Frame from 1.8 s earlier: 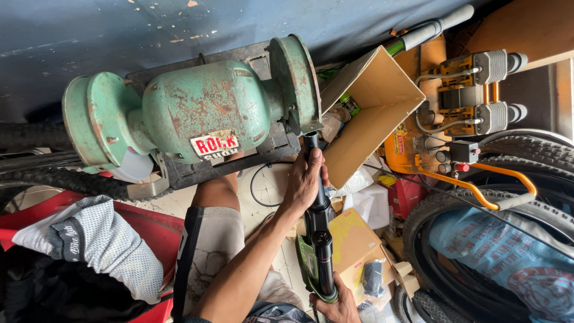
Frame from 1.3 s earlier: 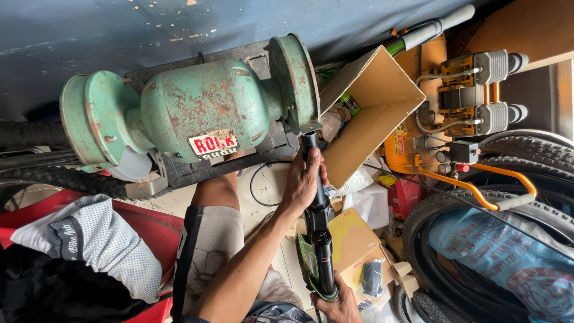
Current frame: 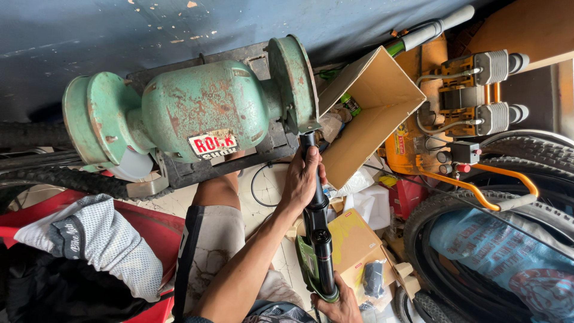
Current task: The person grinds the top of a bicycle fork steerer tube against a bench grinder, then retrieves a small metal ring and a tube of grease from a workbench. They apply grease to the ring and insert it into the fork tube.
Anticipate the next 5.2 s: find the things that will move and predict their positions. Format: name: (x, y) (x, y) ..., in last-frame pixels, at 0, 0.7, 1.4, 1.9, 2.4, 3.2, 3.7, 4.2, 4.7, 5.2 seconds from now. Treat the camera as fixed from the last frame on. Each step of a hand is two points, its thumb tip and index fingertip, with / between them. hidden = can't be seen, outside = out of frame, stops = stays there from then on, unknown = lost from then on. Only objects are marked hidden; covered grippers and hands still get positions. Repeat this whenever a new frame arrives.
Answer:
green and black bicycle suspension fork: (319, 231) (320, 231) (319, 230) (320, 231) (319, 230) (325, 240) (329, 251) (331, 257) (328, 249) (322, 229)
left hand: (314, 148)/(319, 159) (313, 147)/(319, 159) (314, 146)/(320, 158) (314, 146)/(320, 158) (313, 146)/(321, 158) (313, 152)/(325, 164) (334, 181)/(344, 189) (339, 194)/(348, 198) (330, 179)/(340, 184) (319, 149)/(327, 159)
right hand: (314, 299)/(319, 278) (314, 300)/(318, 271) (315, 299)/(318, 274) (315, 300)/(319, 275) (313, 299)/(321, 276) (313, 322)/(315, 296) (307, 314)/(317, 282) (308, 313)/(313, 284) (310, 309)/(313, 279) (316, 307)/(318, 277)

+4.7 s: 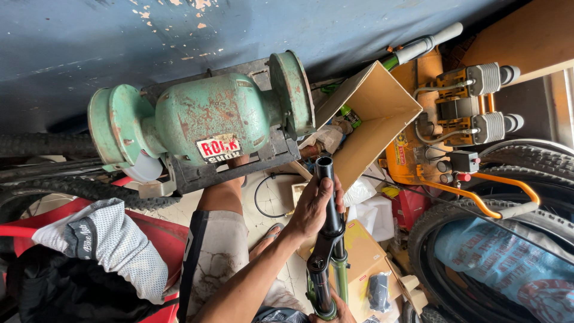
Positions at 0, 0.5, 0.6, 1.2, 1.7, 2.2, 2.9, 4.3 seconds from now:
green and black bicycle suspension fork: (328, 253) (323, 234) (322, 234) (326, 231) (326, 232) (329, 230) (332, 230) (335, 238)
left hand: (327, 181)/(337, 187) (317, 154)/(326, 164) (316, 153)/(325, 164) (311, 151)/(324, 161) (308, 151)/(323, 161) (307, 152)/(321, 161) (303, 151)/(320, 162) (345, 157)/(336, 174)
right hand: (312, 317)/(315, 287) (318, 314)/(320, 285) (317, 315)/(317, 289) (317, 309)/(322, 287) (315, 308)/(323, 287) (317, 306)/(325, 284) (318, 303)/(330, 281) (358, 281)/(364, 271)

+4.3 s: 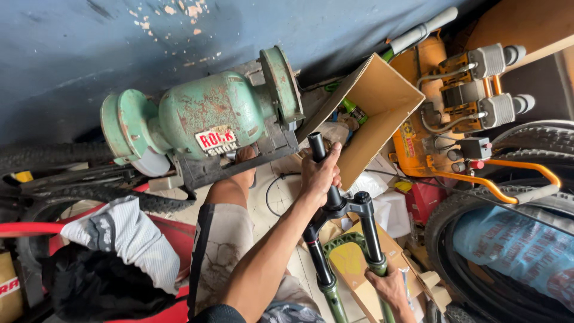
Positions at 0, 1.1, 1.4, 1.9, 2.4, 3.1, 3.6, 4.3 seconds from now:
green and black bicycle suspension fork: (340, 228) (344, 216) (346, 216) (349, 215) (350, 212) (352, 211) (354, 210) (358, 209)
left hand: (340, 145)/(332, 162) (331, 137)/(326, 153) (332, 137)/(325, 155) (331, 136)/(324, 154) (331, 136)/(324, 153) (330, 135)/(325, 148) (330, 134)/(325, 145) (330, 133)/(325, 150)
right hand: (368, 273)/(374, 264) (378, 255)/(385, 249) (381, 254)/(388, 248) (386, 251)/(395, 245) (389, 249)/(399, 240) (390, 249)/(402, 241) (392, 251)/(408, 241) (398, 251)/(415, 239)

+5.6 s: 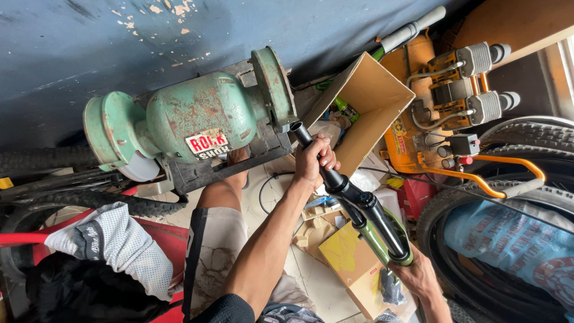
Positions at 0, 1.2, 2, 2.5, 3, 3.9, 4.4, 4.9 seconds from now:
green and black bicycle suspension fork: (360, 206) (363, 204) (360, 201) (361, 218) (356, 219) (355, 210) stops
left hand: (327, 140)/(319, 150) (325, 137)/(318, 150) (323, 134)/(318, 146) (344, 141)/(340, 156) (337, 141)/(333, 159) (330, 139)/(326, 155) stops
right hand: (390, 263)/(394, 249) (389, 259)/(397, 248) (387, 256)/(403, 252) (375, 284)/(385, 270) (375, 256)/(377, 241) (388, 244)/(392, 230) (391, 243)/(395, 231) (394, 240)/(400, 230)

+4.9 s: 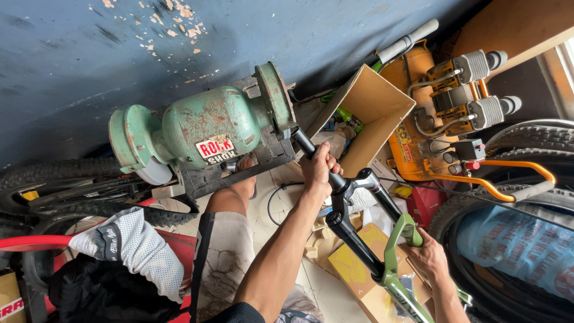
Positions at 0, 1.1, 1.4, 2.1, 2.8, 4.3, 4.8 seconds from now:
green and black bicycle suspension fork: (360, 212) (363, 210) (366, 209) (369, 207) (371, 205) (371, 211) (370, 211)
right hand: (401, 244)/(407, 235) (415, 242)/(427, 236) (418, 242)/(432, 237) (421, 246)/(436, 239) (423, 253)/(440, 244) (418, 275)/(424, 262) (418, 274)/(425, 264)

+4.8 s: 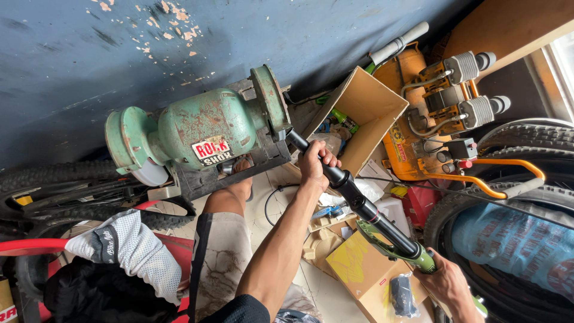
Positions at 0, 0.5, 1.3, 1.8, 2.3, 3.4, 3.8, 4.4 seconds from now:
green and black bicycle suspension fork: (366, 209) (366, 206) (369, 214) (362, 224) (355, 216) (351, 214) stops
left hand: (322, 141)/(320, 153) (321, 140)/(320, 152) (338, 135)/(340, 154) (347, 148)/(349, 163) (331, 142)/(331, 155) (323, 144)/(323, 160) stops
right hand: (414, 270)/(421, 260) (412, 267)/(423, 253) (392, 286)/(405, 273) (383, 246)/(391, 238) (378, 240)/(387, 229) (376, 235)/(386, 227) (379, 234)/(389, 225) (384, 230)/(395, 220)

